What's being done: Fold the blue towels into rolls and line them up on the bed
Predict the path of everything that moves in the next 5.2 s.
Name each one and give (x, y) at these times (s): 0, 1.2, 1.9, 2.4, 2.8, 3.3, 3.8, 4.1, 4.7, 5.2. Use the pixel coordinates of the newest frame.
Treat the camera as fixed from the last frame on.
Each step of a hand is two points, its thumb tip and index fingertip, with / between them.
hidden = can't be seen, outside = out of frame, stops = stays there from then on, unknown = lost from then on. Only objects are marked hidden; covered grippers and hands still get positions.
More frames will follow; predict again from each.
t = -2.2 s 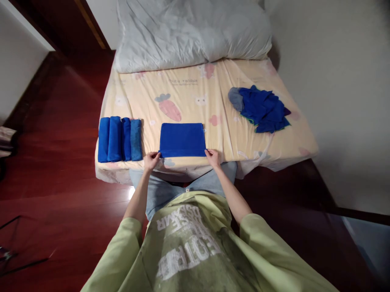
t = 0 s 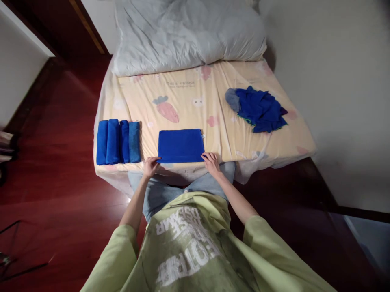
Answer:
right hand: (205, 160)/(199, 155) (203, 152)/(203, 155) (202, 152)/(204, 152) (202, 153)/(204, 152) (205, 156)/(199, 154) (205, 156)/(200, 151) (206, 158)/(201, 154) (204, 157)/(202, 154) (204, 152)/(205, 155) (203, 151)/(204, 150)

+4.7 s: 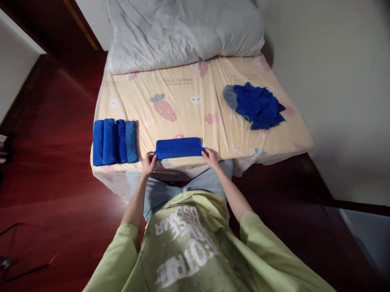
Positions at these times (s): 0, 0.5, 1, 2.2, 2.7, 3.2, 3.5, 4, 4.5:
blue towel: (179, 148) (179, 149) (179, 149) (179, 149) (179, 147) (178, 149) (179, 149) (179, 149) (179, 157)
left hand: (156, 155)/(154, 153) (156, 155)/(155, 154) (157, 155)/(155, 154) (157, 158)/(158, 153) (157, 152)/(156, 150) (155, 149)/(154, 146) (156, 149)/(155, 148) (159, 158)/(160, 150) (160, 169)/(162, 164)
right hand: (202, 152)/(203, 154) (201, 150)/(202, 149) (200, 150)/(202, 149) (203, 156)/(197, 149) (200, 147)/(200, 147) (199, 144)/(200, 145) (200, 145)/(202, 144) (199, 153)/(197, 146) (203, 150)/(200, 148)

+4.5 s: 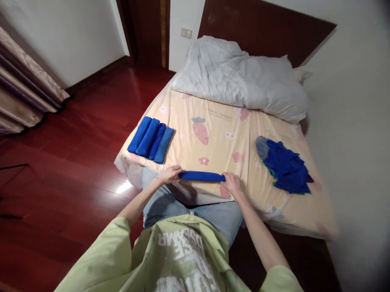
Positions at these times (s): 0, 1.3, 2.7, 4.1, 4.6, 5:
blue towel: (202, 176) (160, 141) (155, 137) stops
blue towel with white tag: (288, 166) (288, 166) (288, 166) (287, 161) (233, 172) (223, 179)
left hand: (180, 179)/(183, 175) (150, 161)/(156, 156) (210, 191)/(206, 194) (211, 173)/(207, 175) (205, 175)/(206, 175) (210, 172)/(208, 174)
right hand: (223, 181)/(221, 177) (165, 121)/(163, 122) (230, 213)/(227, 216) (281, 166)/(287, 162) (199, 186)/(199, 183) (202, 196)/(200, 191)

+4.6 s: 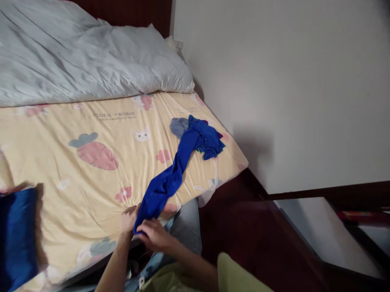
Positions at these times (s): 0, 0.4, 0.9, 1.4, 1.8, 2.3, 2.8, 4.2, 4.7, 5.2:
blue towel with white tag: (169, 178) (165, 194) (159, 210) (159, 207) (159, 212) (146, 226) (144, 236) outside outside outside
left hand: (141, 210)/(143, 207) (143, 205)/(143, 207) (129, 275)/(128, 266) (132, 269)/(132, 267) outside/(106, 280) outside outside unknown
right hand: (136, 240)/(135, 234) (149, 245)/(144, 242) (130, 291)/outside outside outside (129, 280)/(122, 278) (127, 264)/(110, 261) (193, 215)/(187, 214) (193, 207)/(189, 205) (200, 205)/(197, 201)

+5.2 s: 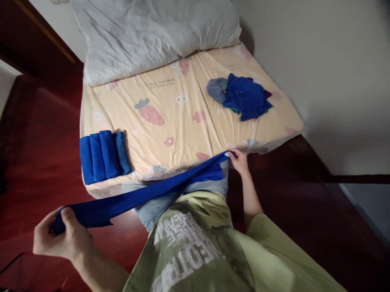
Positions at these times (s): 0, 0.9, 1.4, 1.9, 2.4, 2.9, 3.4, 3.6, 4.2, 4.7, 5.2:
blue towel with white tag: (152, 191) (169, 170) (174, 171) (184, 156) (186, 146) (184, 144) (183, 142) stops
left hand: (74, 208)/(63, 212) (61, 203)/(58, 210) (62, 199)/(61, 200) (98, 160)/(97, 160) (123, 130)/(122, 135) (125, 129)/(124, 130) (135, 129)/(130, 126) (144, 131)/(136, 128) (145, 133)/(136, 128) (146, 151)/(139, 145) (145, 154)/(139, 147)
right hand: (228, 151)/(226, 151) (256, 134)/(255, 134) (274, 131)/(273, 128) (267, 120)/(266, 119) (236, 107)/(236, 109) unknown

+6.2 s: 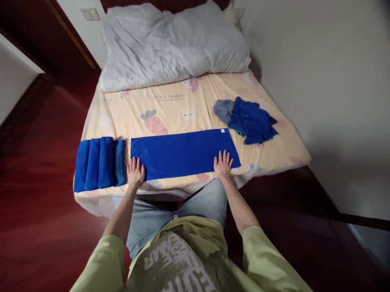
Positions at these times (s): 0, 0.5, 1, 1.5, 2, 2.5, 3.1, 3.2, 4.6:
right hand: (216, 158)/(221, 151) (218, 158)/(226, 153) (218, 158)/(226, 153) (218, 158)/(226, 153) (218, 158)/(226, 153) (217, 158)/(226, 154) (218, 158)/(227, 153) (218, 159)/(226, 154) (231, 172)/(239, 167)

